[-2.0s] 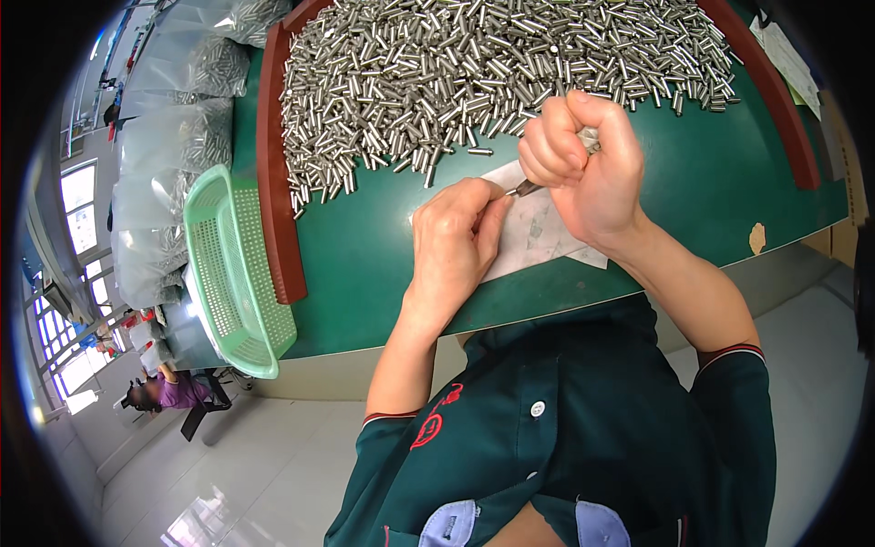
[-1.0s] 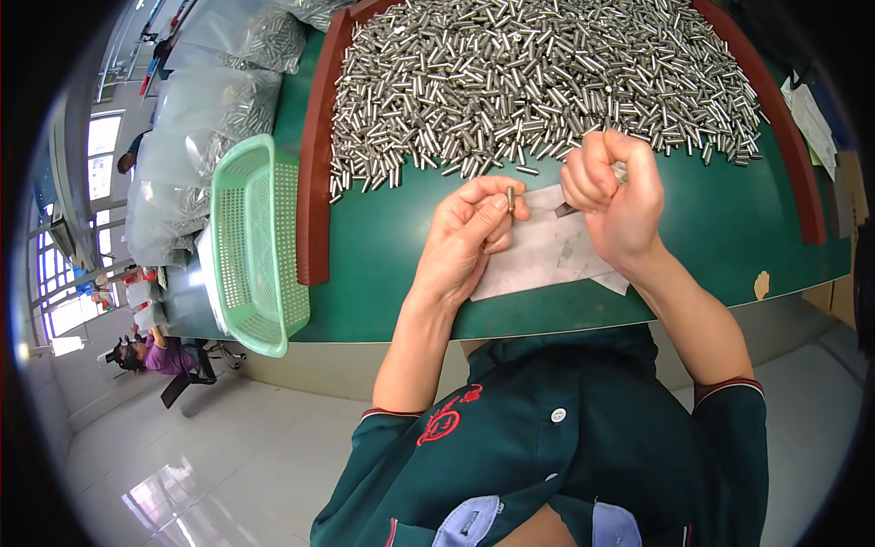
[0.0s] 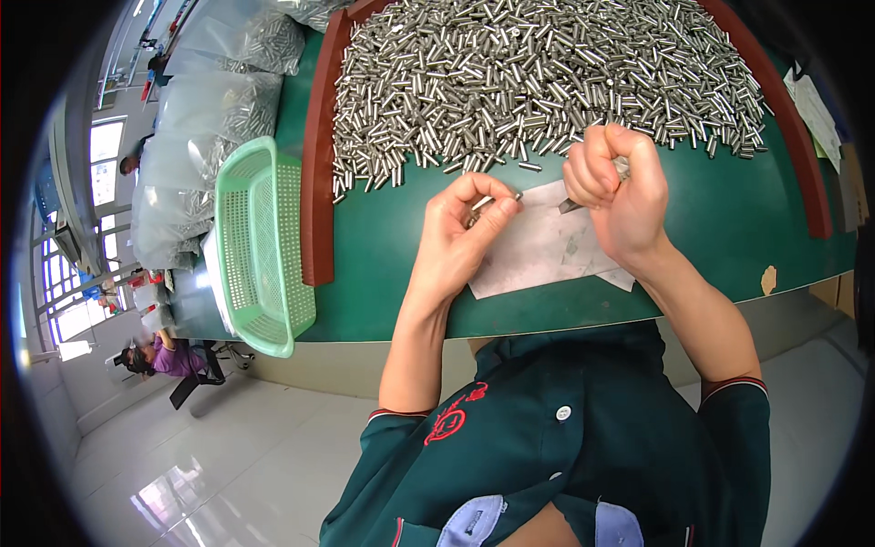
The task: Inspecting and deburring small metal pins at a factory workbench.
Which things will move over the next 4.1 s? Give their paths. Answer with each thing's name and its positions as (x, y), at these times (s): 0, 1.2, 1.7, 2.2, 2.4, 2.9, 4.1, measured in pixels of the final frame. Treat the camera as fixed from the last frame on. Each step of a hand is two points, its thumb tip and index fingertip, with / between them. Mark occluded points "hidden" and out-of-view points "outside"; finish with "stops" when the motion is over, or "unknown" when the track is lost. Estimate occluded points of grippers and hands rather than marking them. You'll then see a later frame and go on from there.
pointed metal scraper with taped handle: (592, 190) (593, 191) (596, 196) (602, 221) (599, 230) (564, 281) (602, 222)
small metal pin: (515, 197) (523, 198) (528, 200) (547, 209) (549, 211) (555, 217) (554, 219)
handful of metal pins: (474, 215) hidden hidden hidden hidden (509, 233) (513, 234)
left hand: (508, 199)/(502, 198) (517, 203)/(531, 199) (520, 207)/(535, 199) (535, 218)/(549, 211) (537, 221)/(551, 216) (545, 227)/(555, 217) (555, 233)/(553, 212)
right hand: (602, 136)/(613, 183) (609, 126)/(615, 182) (643, 144)/(639, 208) (646, 184)/(644, 236) (635, 205)/(641, 246) (547, 349)/(568, 334) (576, 223)/(572, 216)

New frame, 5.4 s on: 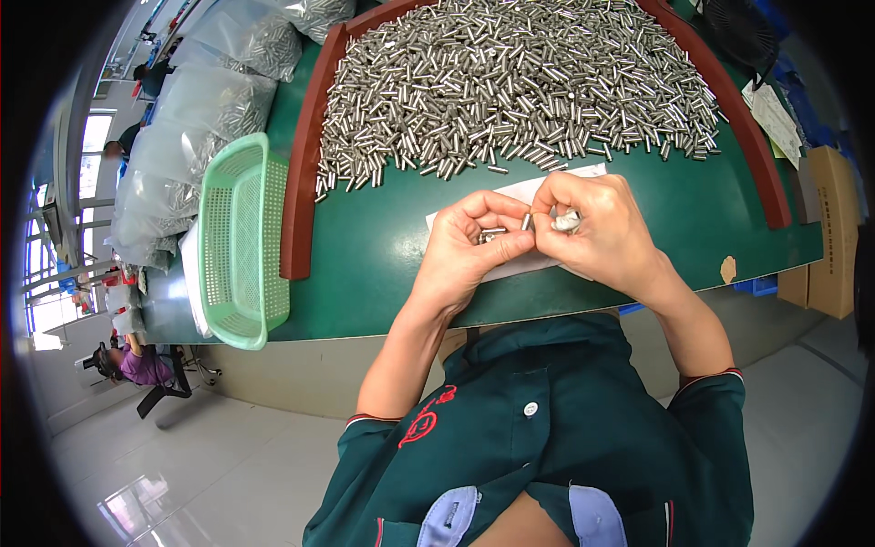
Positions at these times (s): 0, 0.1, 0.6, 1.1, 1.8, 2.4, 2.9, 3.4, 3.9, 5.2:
pointed metal scraper with taped handle: (563, 223) (567, 217) (573, 209) (576, 209) (584, 179) (585, 175) (593, 183) (581, 170) (577, 179) (582, 179)
small metal pin: (526, 222) (526, 218) (521, 214) (527, 216) (528, 194) (523, 187) (528, 185) (529, 188) (535, 198) (528, 192)
handful of metal pins: (491, 234) (488, 235) (489, 234) (490, 234) hidden hidden hidden hidden (492, 215) hidden
left hand: (528, 240)/(523, 217) (521, 234)/(523, 216) (511, 217)/(526, 203) (524, 227)/(521, 214) (523, 206)/(514, 200) (511, 190)/(512, 191) (522, 195)/(514, 187) (517, 193)/(517, 186) (532, 210)/(525, 198) (507, 191)/(516, 186)
right hand: (540, 222)/(546, 215) (543, 215)/(549, 212) (546, 212)/(544, 212) (546, 216)/(542, 220) (543, 199)/(540, 205) (537, 195)/(536, 201) (536, 187)/(540, 190) (546, 185)/(544, 187) (550, 195)/(549, 191) (552, 190)/(554, 189)

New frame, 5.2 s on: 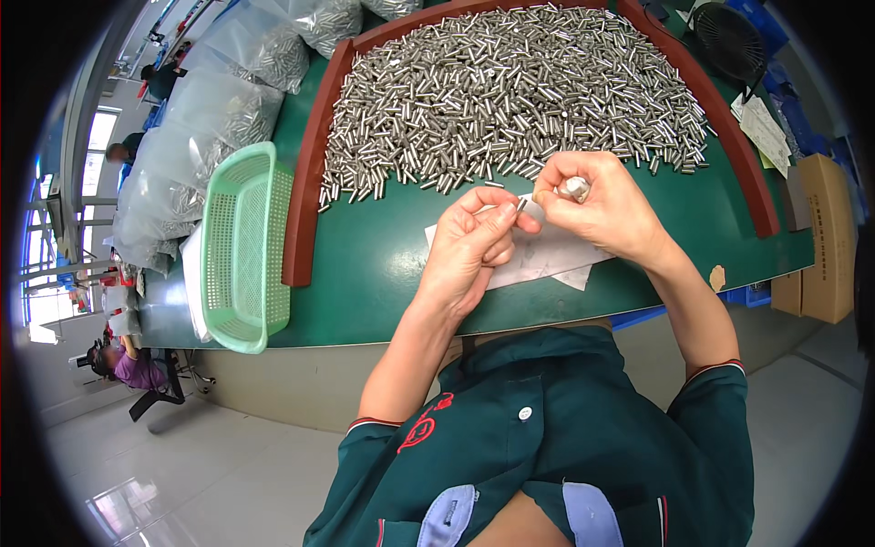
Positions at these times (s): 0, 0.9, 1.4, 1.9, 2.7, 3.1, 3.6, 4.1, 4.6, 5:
pointed metal scraper with taped handle: (573, 193) (616, 183) (614, 193) (580, 200) (571, 206) (566, 215) (570, 232) (550, 267) stops
small metal pin: (522, 205) (510, 204) (505, 207) (509, 212) (519, 213) (521, 215) (524, 214) (513, 207) (510, 210) (503, 208)
left hand: (502, 205)/(511, 200) (494, 202)/(503, 196) (490, 206)/(505, 197) (495, 210)/(501, 213) (506, 215)/(505, 219) (511, 221)/(507, 221) (518, 223)/(511, 221) (498, 207)/(502, 209) (493, 205)/(507, 206) (487, 205)/(506, 203)
right hand: (545, 203)/(546, 202) (605, 136)/(593, 137) (650, 134)/(636, 175) (645, 140)/(628, 213) (619, 158)/(618, 219) (607, 195)/(609, 239) (545, 272)/(579, 267) (507, 347)/(550, 309) (510, 352)/(554, 314) (514, 343)/(559, 310)

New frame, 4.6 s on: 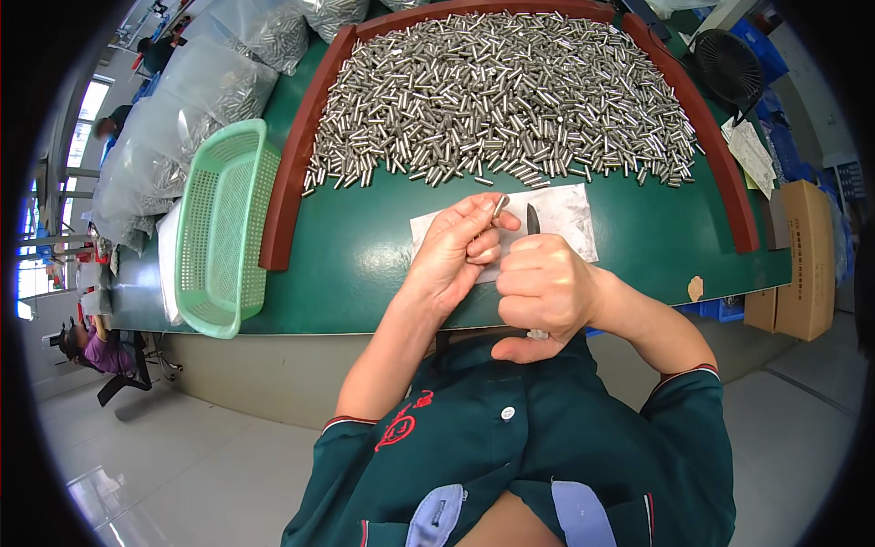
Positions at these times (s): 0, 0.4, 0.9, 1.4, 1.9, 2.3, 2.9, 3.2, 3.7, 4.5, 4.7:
pointed metal scraper with taped handle: (535, 269) (537, 270) (529, 246) stops
flat steel utility blade: hidden hidden hidden hidden hidden hidden (691, 315) (712, 361) (539, 90) (517, 114) (498, 144)
small metal pin: (499, 206) (492, 204) (455, 195) (402, 183) (384, 182) (402, 187) (422, 176) (440, 187) (442, 119) (443, 138) (447, 142)
left hand: (483, 201)/(496, 202) (476, 200)/(495, 199) (441, 201)/(456, 194) (388, 183)/(405, 177) (370, 183)/(385, 174) (389, 187)/(405, 182) (409, 176)/(426, 171) (431, 196)/(444, 186) (435, 124)/(451, 123) (441, 143)/(454, 140) (445, 145)/(457, 142)
right hand: (494, 347)/(539, 311) (497, 338)/(543, 307) (552, 332)/(565, 316) (681, 302)/(683, 301) (707, 248)/(711, 249) (704, 245)/(713, 238) (689, 322)/(686, 324) (689, 382)/(690, 361) (579, 132)/(576, 133) (551, 140)/(541, 139) (542, 157)/(525, 138)

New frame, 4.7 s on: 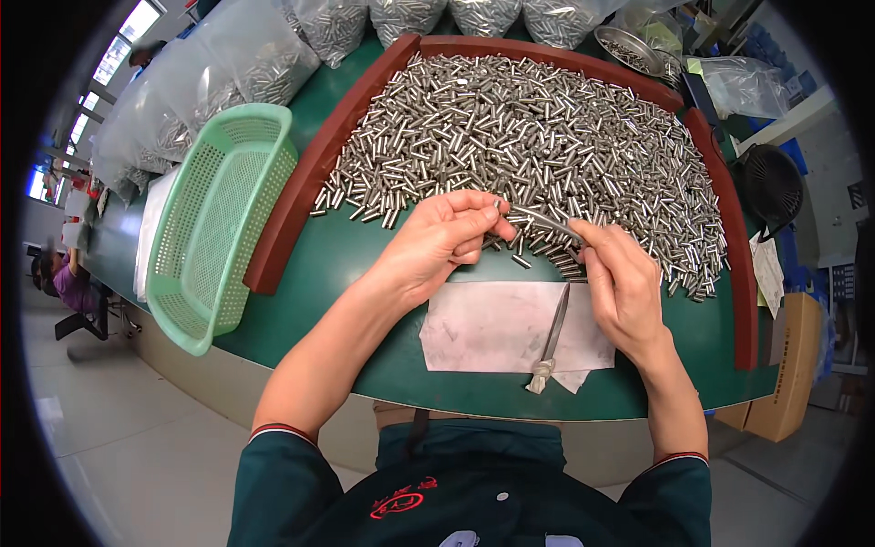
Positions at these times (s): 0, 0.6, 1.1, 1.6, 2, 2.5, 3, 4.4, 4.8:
flat steel utility blade: (550, 224) (543, 225) (545, 224) (558, 216) (547, 228) (546, 226) (546, 225) (546, 217) (592, 225)
small metal pin: (498, 206) (500, 207) (500, 207) (497, 207) (500, 206) (499, 207) (498, 206) (502, 208) (516, 227)
left hand: (495, 211)/(507, 210) (496, 212)/(505, 209) (496, 215)/(503, 211) (491, 208)/(506, 211) (491, 210)/(496, 212) (493, 210)/(497, 213) (492, 209)/(497, 210) (494, 213)/(500, 213) (511, 231)/(512, 228)

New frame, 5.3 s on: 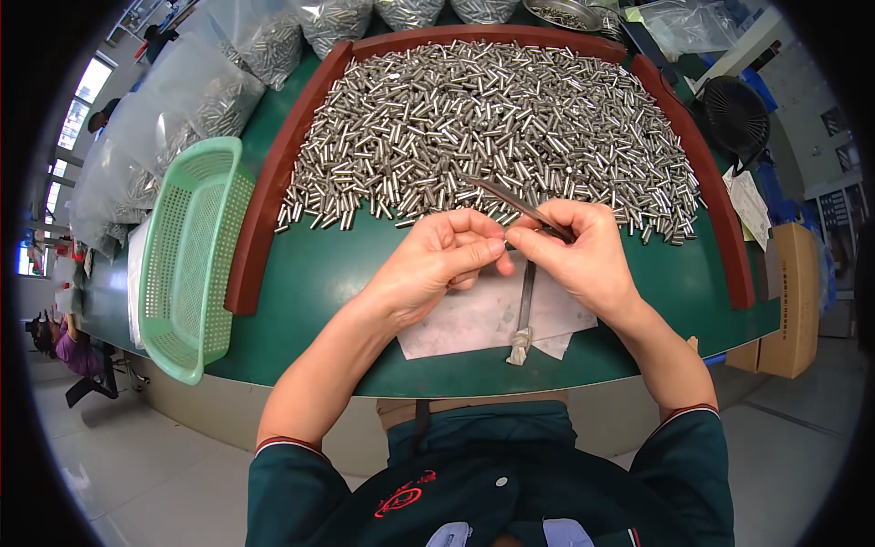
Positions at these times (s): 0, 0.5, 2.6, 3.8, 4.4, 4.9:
flat steel utility blade: (524, 208) (539, 167) (524, 186) (536, 160) (730, 240) (759, 436)
small metal pin: (505, 239) (504, 235) (500, 231) (492, 224) (468, 216) (413, 180)
left hand: (497, 244)/(499, 239) (493, 239)/(496, 236) (488, 233)/(492, 232) (481, 226)/(490, 222) (450, 218)/(465, 211) (392, 173)/(418, 169)
right hand: (514, 231)/(523, 239) (526, 212)/(533, 221) (511, 230)/(510, 235) (526, 209)/(532, 221) (698, 272)/(702, 286) (740, 430)/(735, 444)

